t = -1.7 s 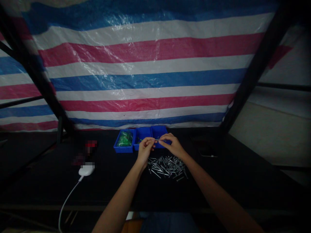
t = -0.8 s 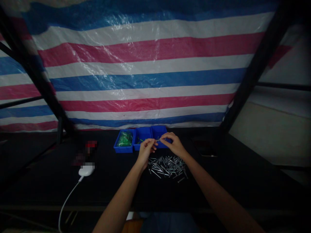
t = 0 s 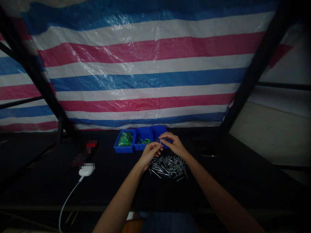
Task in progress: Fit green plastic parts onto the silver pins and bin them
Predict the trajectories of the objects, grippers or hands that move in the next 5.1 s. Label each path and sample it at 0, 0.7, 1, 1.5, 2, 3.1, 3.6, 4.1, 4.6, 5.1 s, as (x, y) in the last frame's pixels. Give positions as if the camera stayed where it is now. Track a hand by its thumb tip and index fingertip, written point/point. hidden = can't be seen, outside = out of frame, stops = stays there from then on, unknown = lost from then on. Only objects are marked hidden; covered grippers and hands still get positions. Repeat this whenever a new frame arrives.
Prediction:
silver metal pin: (161, 142) (160, 142) (160, 142) (159, 142) (158, 142) (158, 141) (161, 141) (166, 139) (163, 139) (162, 139)
left hand: (162, 145)/(162, 148) (160, 144)/(160, 146) (160, 144)/(161, 145) (161, 144)/(160, 144) (159, 143)/(159, 143) (158, 141)/(158, 142) (161, 144)/(162, 147) (167, 154)/(167, 156) (168, 156)/(168, 158) (168, 157)/(168, 159)
right hand: (162, 141)/(160, 139) (161, 143)/(159, 139) (161, 144)/(160, 141) (161, 145)/(160, 141) (163, 143)/(161, 143) (161, 142)/(161, 143) (163, 138)/(162, 138) (167, 137)/(167, 137) (165, 139)/(165, 139) (165, 138)/(164, 138)

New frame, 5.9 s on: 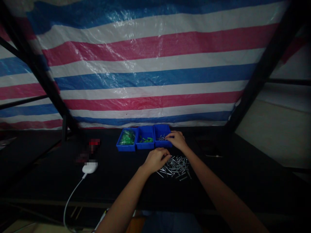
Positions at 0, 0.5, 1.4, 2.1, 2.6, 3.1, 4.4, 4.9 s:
silver metal pin: hidden hidden (169, 156) (158, 145) (157, 143) (162, 138) (160, 138) (159, 140)
left hand: (170, 156)/(170, 158) (171, 162)/(171, 160) (171, 159)/(171, 154) (157, 139)/(154, 137) (157, 139)/(155, 137) (165, 144)/(165, 145) (157, 139)/(158, 139) (156, 138)/(157, 137)
right hand: (166, 138)/(166, 138) (174, 132)/(172, 131) (173, 133)/(172, 133) (167, 137)/(165, 137) (158, 145)/(158, 147) (163, 140)/(162, 140) (165, 141)/(163, 140) (163, 141)/(162, 144)

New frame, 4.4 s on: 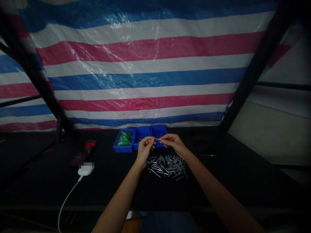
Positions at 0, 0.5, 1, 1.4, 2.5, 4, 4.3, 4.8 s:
silver metal pin: (157, 139) (156, 140) (157, 140) (159, 140) (161, 141) (166, 137) (166, 138) (163, 139)
left hand: (155, 139)/(155, 140) (153, 139)/(154, 138) (154, 139)/(155, 139) (159, 142)/(160, 144) (164, 147)/(163, 148) (165, 154)/(165, 153) stops
right hand: (162, 141)/(160, 140) (160, 142)/(159, 145) (159, 142)/(159, 144) (160, 141)/(158, 139) (163, 138)/(160, 137) (167, 136)/(166, 137) stops

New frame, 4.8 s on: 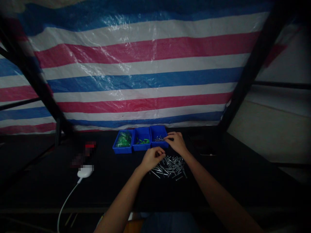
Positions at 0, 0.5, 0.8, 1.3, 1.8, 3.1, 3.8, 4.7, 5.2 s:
silver metal pin: hidden hidden hidden hidden hidden hidden hidden (165, 156) (158, 140)
left hand: (165, 155)/(165, 154) (163, 154)/(163, 153) (163, 157)/(164, 156) (166, 160)/(165, 158) (165, 159)/(165, 159) (168, 162)/(168, 159) (170, 165)/(165, 159) (167, 153)/(165, 154) (154, 141)/(154, 141)

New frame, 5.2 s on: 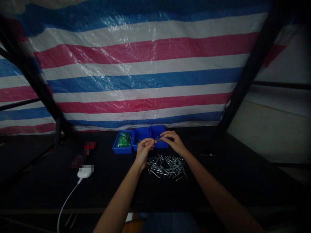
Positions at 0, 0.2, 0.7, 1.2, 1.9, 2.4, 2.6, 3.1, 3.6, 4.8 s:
left hand: (154, 141)/(154, 141) (154, 142)/(154, 141) (152, 140)/(153, 139) (157, 142)/(158, 144) (164, 148)/(164, 150) (162, 147)/(162, 149) (161, 146)/(161, 148) (158, 144)/(158, 145) (156, 144)/(156, 145) (159, 145)/(159, 148)

